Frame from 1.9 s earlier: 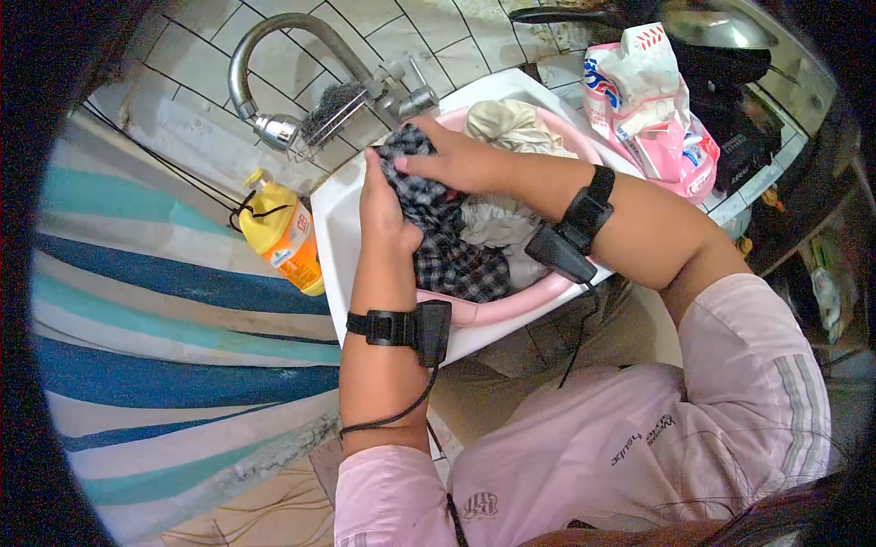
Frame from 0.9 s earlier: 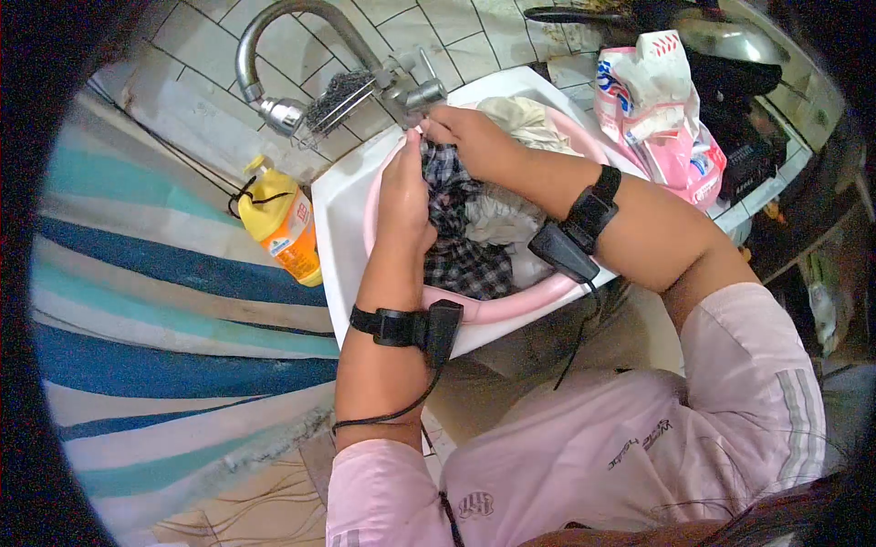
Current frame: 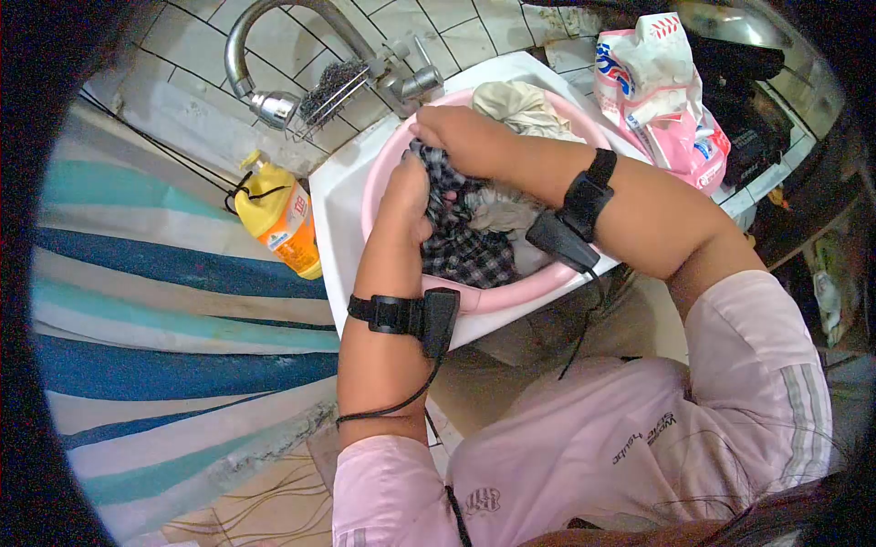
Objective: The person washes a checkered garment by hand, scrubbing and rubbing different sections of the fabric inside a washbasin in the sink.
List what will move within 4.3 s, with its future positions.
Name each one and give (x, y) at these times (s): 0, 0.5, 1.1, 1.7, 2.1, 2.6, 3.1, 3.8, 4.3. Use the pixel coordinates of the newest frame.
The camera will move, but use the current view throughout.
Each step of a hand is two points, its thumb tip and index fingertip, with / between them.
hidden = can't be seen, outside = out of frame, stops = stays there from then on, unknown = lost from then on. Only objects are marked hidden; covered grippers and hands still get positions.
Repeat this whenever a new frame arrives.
left hand: (427, 136)/(450, 145) (398, 131)/(418, 131) (400, 118)/(427, 115) (405, 123)/(436, 126) (409, 117)/(439, 121) (412, 121)/(436, 122) (410, 123)/(434, 128) (383, 124)/(412, 125) (408, 131)/(441, 142)
right hand: (414, 129)/(428, 127) (396, 148)/(395, 117) (415, 115)/(420, 118) (414, 121)/(424, 121) (415, 121)/(426, 120) (415, 123)/(428, 121) (410, 127)/(422, 126) (407, 137)/(414, 136) (414, 126)/(424, 114)

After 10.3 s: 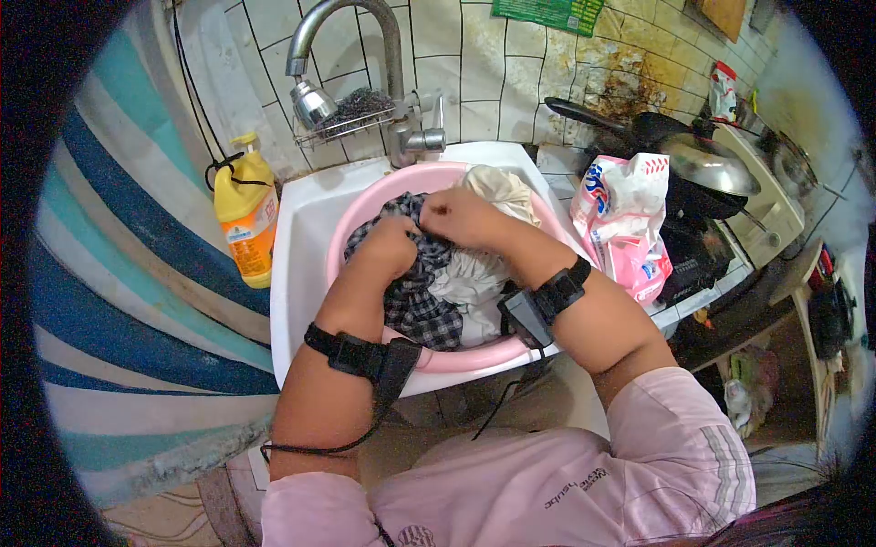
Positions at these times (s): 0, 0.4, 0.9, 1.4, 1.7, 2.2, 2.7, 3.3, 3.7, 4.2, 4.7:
black and grey checkered garment: (413, 284) (409, 283) (408, 279) (407, 280) (415, 263) (418, 283) (414, 284) (414, 271) (420, 274) (418, 274) (413, 279)
left hand: (401, 245)/(415, 235) (412, 223)/(389, 215) (420, 212)/(412, 222) (421, 207)/(411, 217) (410, 186)/(413, 193) (396, 187)/(420, 194) (400, 188)/(415, 193) (387, 180)/(393, 182) (404, 184)/(418, 190) (415, 184)/(438, 189) (390, 184)/(408, 185)
right hand: (430, 211)/(430, 212) (426, 271)/(441, 260) (425, 288)/(441, 274) (424, 271)/(433, 264) (444, 180)/(440, 170) (397, 205)/(403, 200) (403, 197)/(409, 194) (415, 198)/(409, 193) (421, 208)/(417, 191) (416, 178)/(422, 183) (409, 214)/(406, 199)

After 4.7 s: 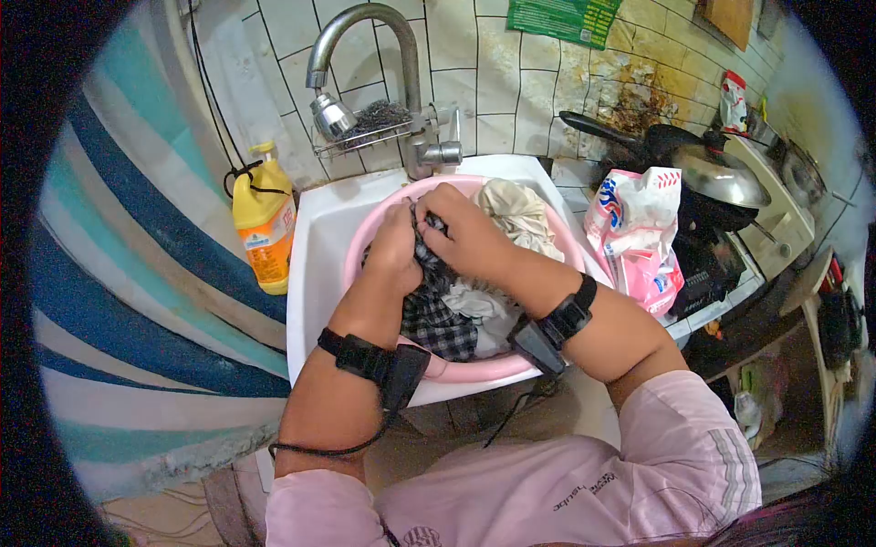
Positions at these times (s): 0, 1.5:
left hand: (408, 196)/(425, 197) (425, 200)/(438, 203)
right hand: (427, 226)/(424, 212) (447, 188)/(457, 199)

